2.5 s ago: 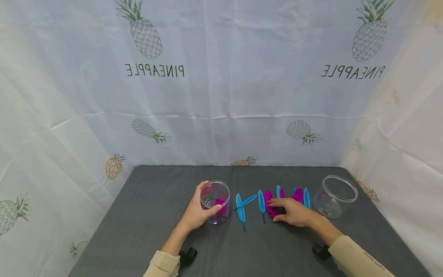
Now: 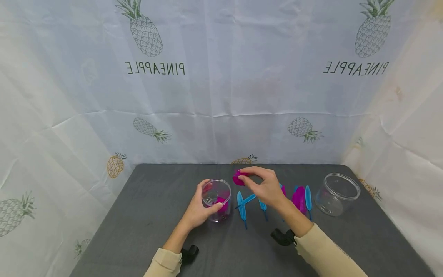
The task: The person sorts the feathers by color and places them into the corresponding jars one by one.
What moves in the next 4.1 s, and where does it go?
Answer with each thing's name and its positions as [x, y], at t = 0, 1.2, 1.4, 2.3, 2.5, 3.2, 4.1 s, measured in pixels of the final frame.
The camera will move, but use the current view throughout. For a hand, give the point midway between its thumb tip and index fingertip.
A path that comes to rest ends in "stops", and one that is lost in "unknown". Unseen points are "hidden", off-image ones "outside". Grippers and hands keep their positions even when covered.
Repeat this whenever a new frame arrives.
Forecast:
magenta feather: [239, 178] [224, 183] [223, 184] hidden hidden hidden hidden
right hand: [240, 179] [223, 183] [222, 184] [221, 192] [224, 192] [243, 201] [274, 208]

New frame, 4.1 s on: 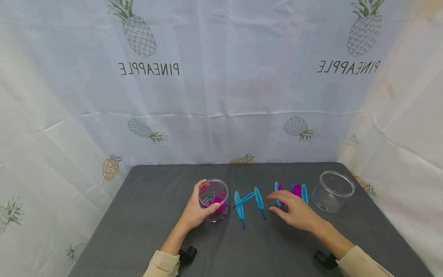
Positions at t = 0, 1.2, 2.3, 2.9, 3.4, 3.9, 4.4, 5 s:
magenta feather: [296, 192] [296, 192] [295, 199] [295, 201] [291, 193] [284, 192] [274, 187] [257, 181]
right hand: [270, 207] [294, 209] [295, 211] [296, 200] [293, 196] [287, 194] [276, 187] [259, 179]

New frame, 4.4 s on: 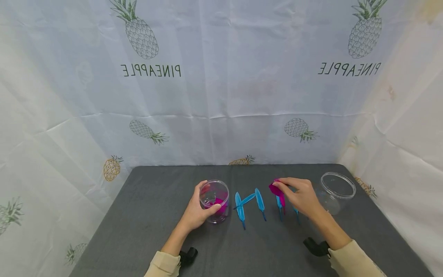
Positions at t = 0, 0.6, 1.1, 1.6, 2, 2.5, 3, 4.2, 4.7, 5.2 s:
magenta feather: [276, 188] [259, 182] [246, 177] [234, 179] [225, 182] [222, 186] [220, 195] hidden hidden hidden
right hand: [277, 188] [260, 180] [248, 175] [236, 177] [225, 180] [221, 185] [215, 190] [223, 191] [237, 200] [253, 203]

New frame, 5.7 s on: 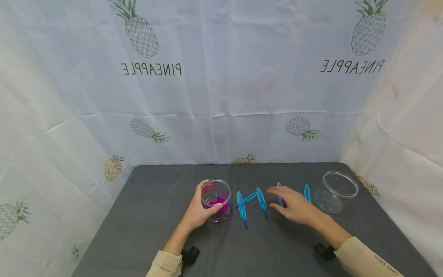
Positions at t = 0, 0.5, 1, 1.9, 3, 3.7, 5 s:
slim magenta feather: [284, 201] [284, 201] [284, 201] [284, 198] [283, 200] [286, 189] [268, 183]
right hand: [271, 201] [281, 200] [284, 204] [284, 207] [283, 204] [286, 193] [266, 184]

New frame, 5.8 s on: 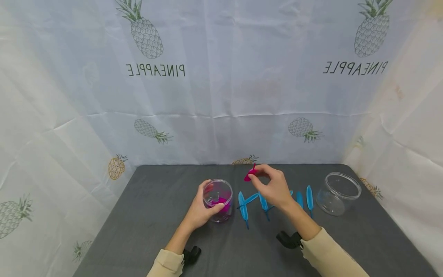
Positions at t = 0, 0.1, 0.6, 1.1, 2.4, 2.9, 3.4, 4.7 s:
clear plastic jar with magenta feathers: [218, 201] [218, 201] [218, 201] [218, 201] [218, 201] [219, 202] [219, 201] [208, 197]
slim magenta feather: [251, 174] [247, 175] [232, 178] [227, 185] hidden hidden hidden hidden
left hand: [216, 194] [216, 194] [216, 194] [216, 194] [216, 194] [217, 195] [216, 194] [205, 191]
right hand: [251, 177] [247, 177] [233, 183] [227, 188] [233, 192] [264, 188] [301, 180] [351, 183]

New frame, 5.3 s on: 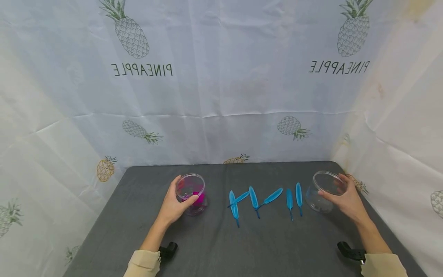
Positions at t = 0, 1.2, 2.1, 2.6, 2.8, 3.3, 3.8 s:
left hand: [187, 187] [206, 187] [235, 196] [237, 194] [240, 192] [243, 193] [243, 199]

